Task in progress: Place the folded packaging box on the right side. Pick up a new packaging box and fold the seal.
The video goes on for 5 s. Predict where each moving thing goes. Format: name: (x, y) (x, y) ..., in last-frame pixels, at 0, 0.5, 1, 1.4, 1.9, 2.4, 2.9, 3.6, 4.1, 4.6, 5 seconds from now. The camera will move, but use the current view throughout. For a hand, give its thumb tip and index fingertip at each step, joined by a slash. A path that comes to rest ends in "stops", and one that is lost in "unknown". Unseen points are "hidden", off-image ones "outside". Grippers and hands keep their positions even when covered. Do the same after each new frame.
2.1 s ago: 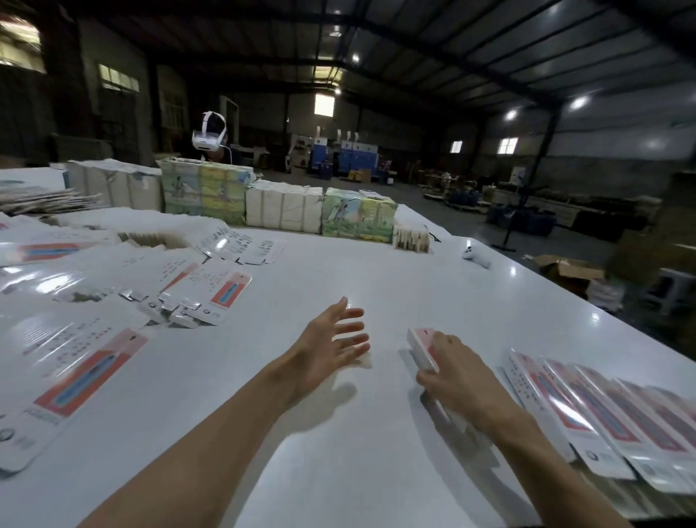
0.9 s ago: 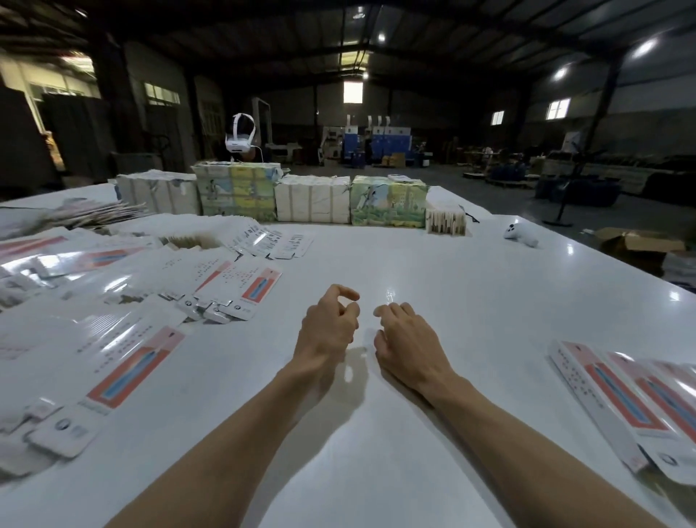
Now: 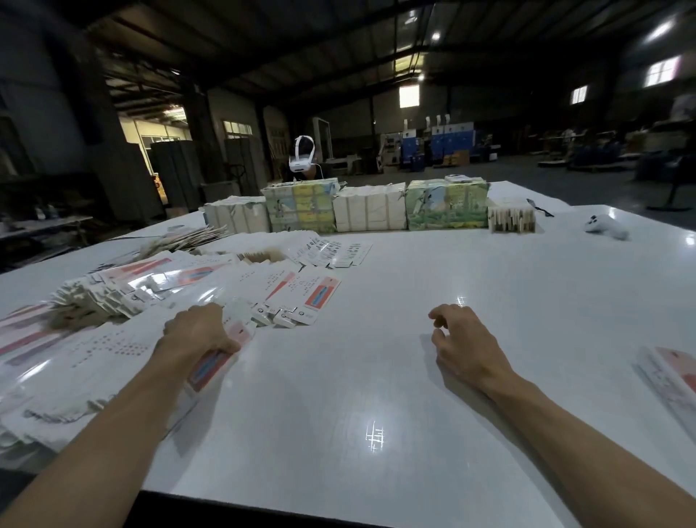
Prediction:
white and red toothbrush box: (207, 365) (327, 318) (426, 364) (422, 365) (420, 362) (410, 347) (429, 345) (425, 354) (426, 359) stops
left hand: (240, 349)/(214, 322) (341, 286)/(331, 299) (418, 289)/(444, 332) (412, 292)/(448, 330) (424, 289)/(455, 329) (405, 287)/(435, 315) (425, 285)/(423, 273) (455, 338)/(428, 286) (460, 350)/(439, 295) stops
right hand: (443, 328)/(432, 314) (443, 320)/(431, 310) (439, 300)/(430, 291) (438, 294)/(438, 305) (444, 284)/(437, 302) (424, 298)/(433, 287) (442, 286)/(444, 273) (428, 307)/(435, 293) (464, 295)/(454, 292) (465, 302)/(449, 292) (457, 286)/(444, 292)

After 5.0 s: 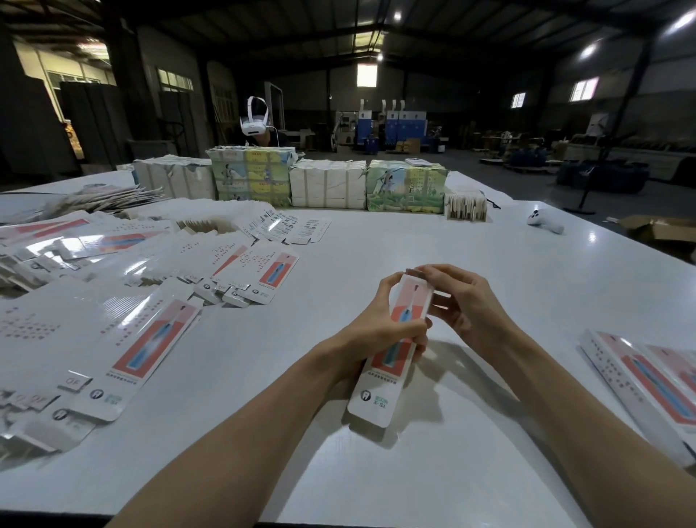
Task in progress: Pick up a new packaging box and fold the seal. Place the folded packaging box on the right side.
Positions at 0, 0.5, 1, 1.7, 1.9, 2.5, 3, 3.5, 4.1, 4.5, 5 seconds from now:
white and red toothbrush box: (393, 346) (396, 349) (391, 344) (397, 342) (406, 333) (455, 327) (628, 381) (643, 380) stops
white and red toothbrush box: (141, 344) (141, 344) (141, 344) (141, 344) (141, 344) (141, 344) (141, 344) (141, 344) (141, 344) (141, 344) (177, 319)
left hand: (428, 332)/(408, 278) (431, 341)/(419, 270) (426, 326)/(406, 274) (423, 322)/(399, 275) (396, 295)/(401, 278) (397, 284)/(404, 285) (421, 313)/(434, 309) (400, 313)/(421, 311) (312, 306)/(316, 300) (173, 323)/(120, 304) (215, 301)/(185, 293)
right hand: (429, 268)/(414, 274) (432, 286)/(422, 281) (422, 284)/(409, 276) (417, 279)/(409, 279) (408, 285)/(413, 269) (440, 330)/(450, 320) (606, 376)/(615, 337) (430, 301)/(432, 291) (403, 314)/(388, 312) (396, 316)/(382, 313) (394, 319)/(381, 317)

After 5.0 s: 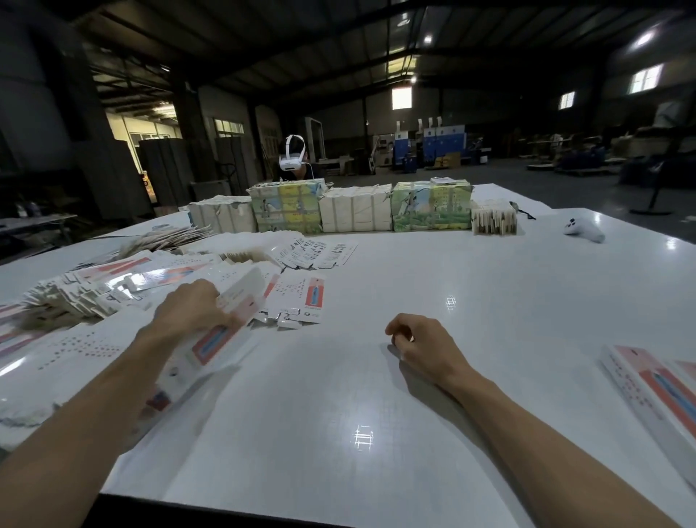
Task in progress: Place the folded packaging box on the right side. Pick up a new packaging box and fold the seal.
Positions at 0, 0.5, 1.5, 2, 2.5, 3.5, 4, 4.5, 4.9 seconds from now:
white and red toothbrush box: (209, 340) (383, 335) (400, 361) (387, 344) (394, 342) (397, 357) (395, 362) (388, 366) (394, 369)
left hand: (241, 324)/(217, 317) (381, 278)/(408, 311) (400, 290)/(436, 327) (396, 287)/(412, 325) (389, 289)/(402, 297) (431, 336)/(407, 291) (432, 353)/(423, 303) (430, 354)/(419, 306) (434, 359)/(419, 304)
right hand: (402, 338)/(390, 336) (424, 291)/(425, 275) (425, 284)/(421, 300) (422, 285)/(420, 282) (414, 289)/(421, 275) (408, 309)/(411, 298) (437, 296)/(422, 301) (430, 296)/(416, 299) (434, 300)/(423, 303)

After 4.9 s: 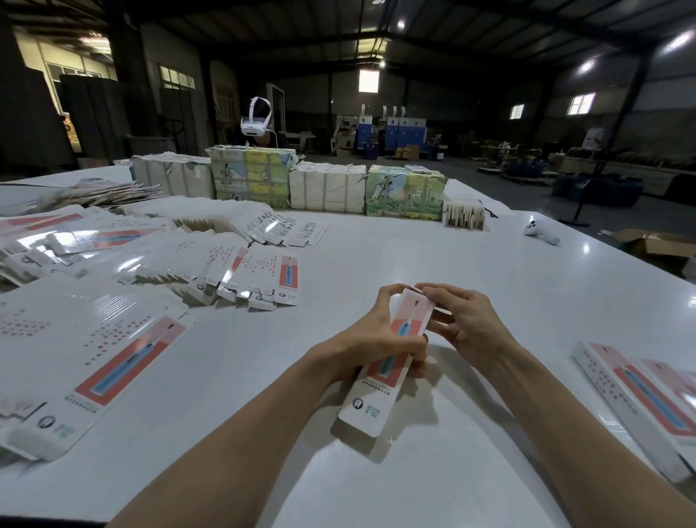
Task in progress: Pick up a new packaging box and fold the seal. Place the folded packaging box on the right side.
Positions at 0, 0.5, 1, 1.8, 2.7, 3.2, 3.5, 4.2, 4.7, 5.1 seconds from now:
white and red toothbrush box: (388, 359) (382, 356) (380, 353) (410, 338) (615, 399) (645, 407) stops
white and red toothbrush box: (114, 365) (114, 365) (114, 365) (114, 365) (114, 365) (114, 365) (114, 365) (114, 372) (125, 347) (217, 299)
left hand: (427, 350)/(411, 292) (424, 344)/(407, 290) (420, 337)/(398, 286) (388, 266)/(413, 292) (409, 319)/(427, 320) (374, 303)/(397, 298) (330, 294)/(334, 290) (162, 343)/(122, 331) (169, 319)/(129, 297) (244, 261)/(229, 279)
right hand: (427, 289)/(416, 291) (426, 290)/(410, 289) (416, 291)/(408, 291) (386, 308)/(397, 296) (595, 389)/(596, 359) (399, 307)/(398, 305) (400, 319)/(389, 310) (394, 321)/(380, 315) stops

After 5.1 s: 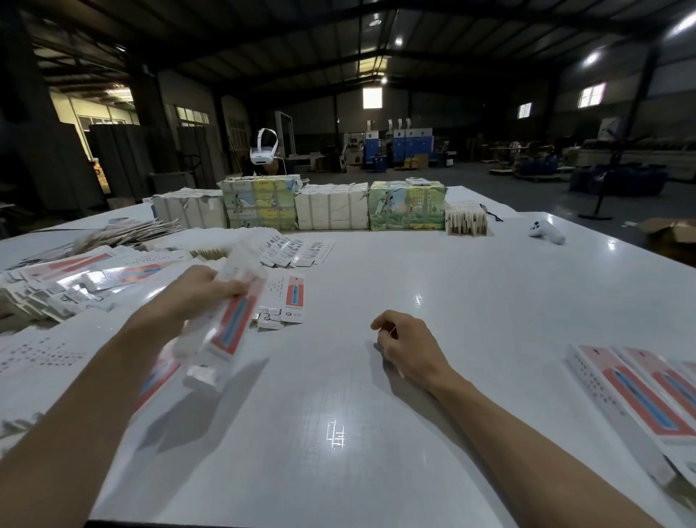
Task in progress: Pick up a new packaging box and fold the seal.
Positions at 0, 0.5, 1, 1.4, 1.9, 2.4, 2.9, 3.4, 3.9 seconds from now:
white and red toothbrush box: (223, 322) (379, 340) (374, 351) (374, 359) (367, 343) (379, 346) (376, 351) (377, 357) (375, 359)
left hand: (248, 286)/(236, 303) (389, 304)/(395, 322) (360, 291)/(390, 320) (377, 299)/(399, 329) (369, 297)/(389, 318) (368, 291)/(373, 279) (409, 337)/(386, 289) (415, 343)/(403, 300) (416, 343)/(403, 298)
right hand: (389, 332)/(375, 330) (402, 293)/(398, 281) (392, 300)/(386, 296) (401, 293)/(397, 311) (388, 296)/(399, 289) (393, 290)/(392, 278) (398, 293)/(396, 292) (419, 295)/(415, 287) (420, 290)/(409, 294)

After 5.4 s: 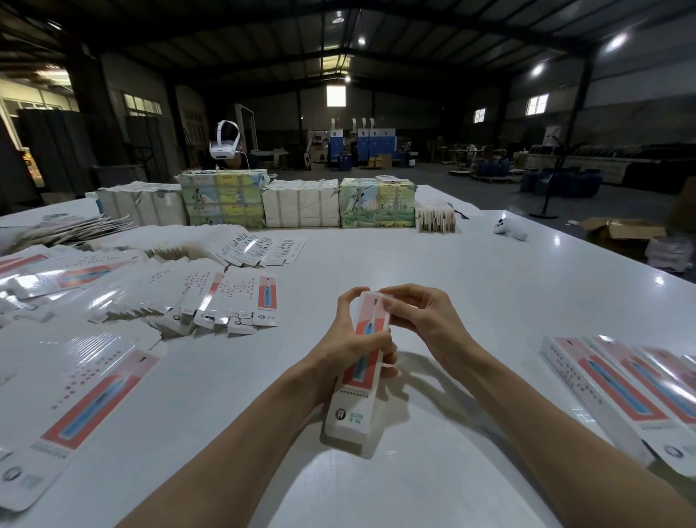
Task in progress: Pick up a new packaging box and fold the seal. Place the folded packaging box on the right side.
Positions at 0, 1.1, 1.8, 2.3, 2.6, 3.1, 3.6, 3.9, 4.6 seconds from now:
white and red toothbrush box: (361, 361) (508, 364) (587, 377) stops
white and red toothbrush box: (82, 406) (82, 406) (82, 406) (82, 406) (82, 406) (82, 406) (102, 394) (95, 389) (369, 362)
left hand: (396, 346)/(371, 294) (382, 318)/(397, 317) (370, 341)/(386, 340) (371, 347)/(391, 341) (357, 327)/(374, 328) (192, 356)/(152, 316) (148, 366)/(86, 330) (139, 344)/(96, 334) (369, 301)/(375, 327)
right hand: (385, 298)/(381, 294) (487, 362)/(492, 325) (414, 307)/(414, 300) (389, 322)/(383, 320) (398, 311)/(387, 313) (396, 311)/(383, 313) (393, 312)/(380, 313) (389, 312)/(377, 317) (392, 285)/(389, 271)

